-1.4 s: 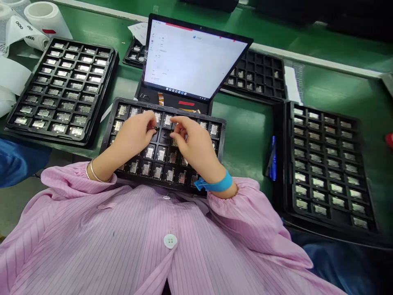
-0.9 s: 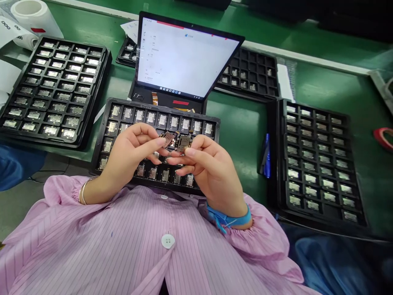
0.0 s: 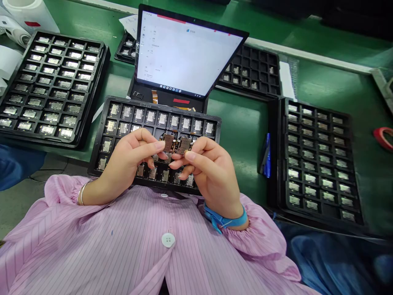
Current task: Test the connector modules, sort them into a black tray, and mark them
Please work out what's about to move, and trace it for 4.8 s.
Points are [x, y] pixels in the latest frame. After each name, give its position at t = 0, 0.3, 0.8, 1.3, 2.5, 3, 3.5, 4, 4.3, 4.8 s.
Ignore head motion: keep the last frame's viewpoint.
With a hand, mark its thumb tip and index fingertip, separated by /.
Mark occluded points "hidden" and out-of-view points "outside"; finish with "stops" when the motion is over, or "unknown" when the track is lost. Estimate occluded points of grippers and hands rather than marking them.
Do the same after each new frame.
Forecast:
small metal connector module: [184, 145] [185, 146] [183, 145] [175, 143] hidden hidden hidden hidden hidden hidden
small metal connector module: [123, 128] [123, 128] [123, 128] [123, 128] [122, 127] [121, 128] [124, 135] [140, 142] [140, 144] [143, 146]
small metal connector module: hidden hidden [134, 130] [134, 130] [133, 130] [131, 130] [143, 140] [145, 142] [143, 146] [152, 145]
left hand: [166, 143]/[155, 148] [167, 141]/[157, 147] [165, 143]/[161, 145] [159, 143]/[160, 139] [123, 131]/[123, 124] [123, 133]/[122, 127] [135, 134]/[131, 129] [148, 143]/[142, 137] [149, 145]/[141, 139] [144, 142]/[142, 141]
right hand: [183, 150]/[193, 156] [185, 149]/[195, 157] [181, 148]/[190, 155] [176, 148]/[184, 155] [138, 132]/[137, 128] [140, 128]/[140, 124] [157, 143]/[163, 147] [155, 145]/[162, 153] [154, 147]/[161, 157] [161, 148]/[167, 158]

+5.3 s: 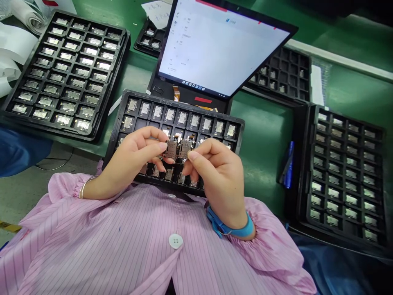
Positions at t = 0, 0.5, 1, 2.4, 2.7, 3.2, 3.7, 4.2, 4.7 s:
small metal connector module: [171, 150] [163, 148] [140, 126] stops
small metal connector module: [185, 150] [175, 148] [154, 130] stops
small metal connector module: [128, 122] [128, 122] hidden [125, 122] [150, 130] [179, 140] [197, 146] [199, 153] [203, 163]
small metal connector module: [132, 105] [132, 105] [132, 105] [132, 105] [132, 105] [130, 105] [136, 95] [180, 145] [182, 160]
left hand: [168, 144]/[164, 141] [162, 144]/[160, 141] [139, 123]/[139, 121] [125, 123]/[128, 117] [144, 133]/[150, 122] [132, 110]/[133, 103] [139, 99]/[141, 87] [186, 152]/[184, 132] [180, 158]/[187, 144]
right hand: [188, 151]/[195, 163] [180, 150]/[186, 162] [158, 131]/[161, 139] [140, 145]/[141, 128] [157, 134]/[148, 118] [185, 140]/[179, 132] [195, 151]/[199, 154] [199, 157]/[206, 164] [204, 166]/[215, 173]

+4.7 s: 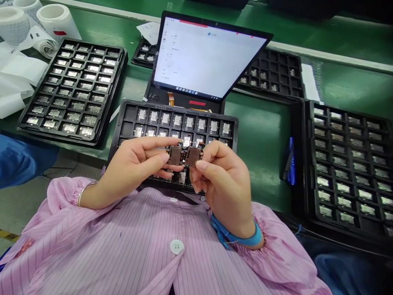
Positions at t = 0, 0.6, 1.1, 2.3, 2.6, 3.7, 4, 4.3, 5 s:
small metal connector module: [193, 157] [187, 156] [184, 153] [163, 119] hidden hidden hidden hidden hidden
small metal connector module: [175, 155] [173, 154] [147, 135] [130, 113] hidden hidden hidden hidden hidden
small metal connector module: [142, 115] [142, 115] [142, 115] [142, 115] [141, 113] [158, 141] [160, 144] stops
small metal connector module: [154, 116] [154, 116] [154, 116] [154, 116] [153, 115] [169, 144] [172, 146] [174, 146] [175, 145]
left hand: [172, 154]/[179, 141] [172, 154]/[179, 141] [145, 133]/[146, 122] [130, 112]/[127, 111] [142, 118]/[142, 112] [166, 141]/[157, 131] [168, 145]/[158, 136] [164, 140]/[158, 136] [157, 137]/[158, 137]
right hand: [196, 160]/[206, 166] [189, 160]/[200, 165] [189, 156]/[198, 164] [164, 120]/[162, 121] [155, 117]/[154, 115] [172, 139]/[181, 148] [177, 143]/[181, 149] [178, 143]/[185, 152] [181, 143]/[188, 153]

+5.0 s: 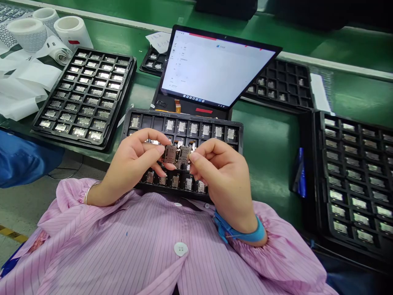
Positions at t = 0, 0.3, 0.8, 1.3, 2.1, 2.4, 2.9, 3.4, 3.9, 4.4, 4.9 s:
small metal connector module: [170, 154] [170, 153] [167, 152] [167, 152] [146, 121] [147, 123] hidden hidden hidden [136, 123] [136, 123]
small metal connector module: [185, 155] [184, 154] [181, 154] [180, 153] [163, 123] [169, 124] hidden hidden hidden [148, 124] [148, 124]
small metal connector module: [170, 125] [170, 125] [170, 125] [170, 125] [170, 125] [170, 125] [170, 125] [174, 123] [193, 133] [194, 146] [191, 151]
small metal connector module: [182, 127] [182, 127] [182, 127] [182, 127] hidden hidden [181, 125] [189, 125] [203, 142] [199, 152] [199, 154]
left hand: [166, 145]/[167, 145] [165, 146]/[167, 145] [164, 146]/[165, 145] [163, 145]/[163, 145] [149, 121]/[146, 118] [147, 122]/[145, 119] [164, 126]/[164, 120] [168, 126]/[174, 122] [189, 136]/[182, 125] [191, 149]/[188, 136] [183, 150]/[189, 138]
right hand: [190, 153]/[197, 162] [190, 154]/[196, 163] [187, 153]/[194, 162] [185, 153]/[193, 161] [167, 122]/[170, 127] [171, 119]/[174, 126] [182, 127]/[182, 126] [191, 126]/[188, 117] [208, 141]/[211, 148] [204, 151]/[211, 158] [203, 149]/[211, 159]

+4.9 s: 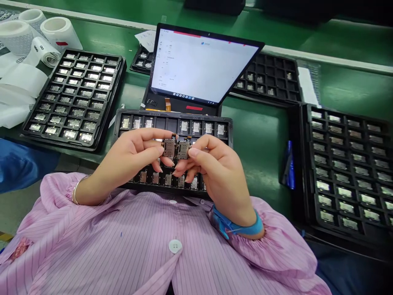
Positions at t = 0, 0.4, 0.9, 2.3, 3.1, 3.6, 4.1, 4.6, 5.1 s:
small metal connector module: [169, 148] [169, 150] [168, 149] [168, 149] [160, 124] [161, 125] stops
small metal connector module: [183, 151] [182, 151] [182, 150] [181, 150] [173, 128] stops
small metal connector module: [184, 126] [184, 126] [184, 126] [184, 126] [184, 126] [186, 127] [189, 145] [194, 178] [202, 176]
small metal connector module: [196, 127] [196, 127] [196, 127] [196, 127] [196, 127] [198, 128] [218, 147] [209, 178] [209, 179]
left hand: [167, 148]/[174, 136] [167, 149]/[173, 138] [167, 148]/[173, 138] [166, 149]/[175, 139] [160, 122]/[161, 117] [183, 130]/[187, 123] [192, 140]/[187, 137] [197, 174]/[192, 167] [205, 172]/[199, 165]
right hand: [186, 146]/[194, 155] [186, 148]/[193, 156] [185, 149]/[194, 157] [185, 150]/[192, 159] [203, 116]/[204, 120] [200, 130]/[198, 127] [221, 144]/[220, 146] [213, 177]/[218, 185] [212, 179]/[215, 187]

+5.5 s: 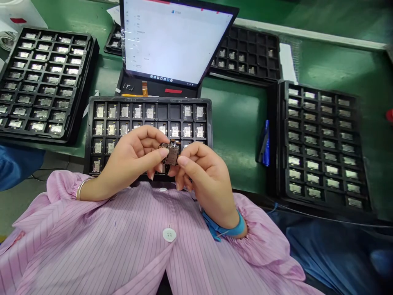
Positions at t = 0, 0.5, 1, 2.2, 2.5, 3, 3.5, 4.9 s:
small metal connector module: [165, 152] [159, 148] [160, 149] [160, 107] [163, 110] hidden hidden [165, 112]
small metal connector module: [173, 156] [169, 153] [177, 151] [186, 110] [175, 111] hidden hidden [177, 112]
small metal connector module: [187, 111] [187, 111] [187, 111] hidden hidden [188, 111] [190, 108] [167, 162]
small metal connector module: [200, 111] [200, 111] [200, 111] hidden hidden [201, 111] [210, 106] [180, 164]
left hand: [170, 149]/[165, 144] [160, 143]/[161, 140] [159, 144]/[162, 142] [155, 110]/[156, 107] [162, 111]/[161, 108] [188, 115]/[188, 108] [191, 106]/[197, 94] [175, 162]/[184, 154]
right hand: [177, 154]/[183, 162] [173, 151]/[181, 161] [180, 150]/[188, 159] [190, 114]/[195, 119] [179, 112]/[183, 118] [203, 113]/[200, 109] [211, 111]/[208, 102] [185, 164]/[191, 174]

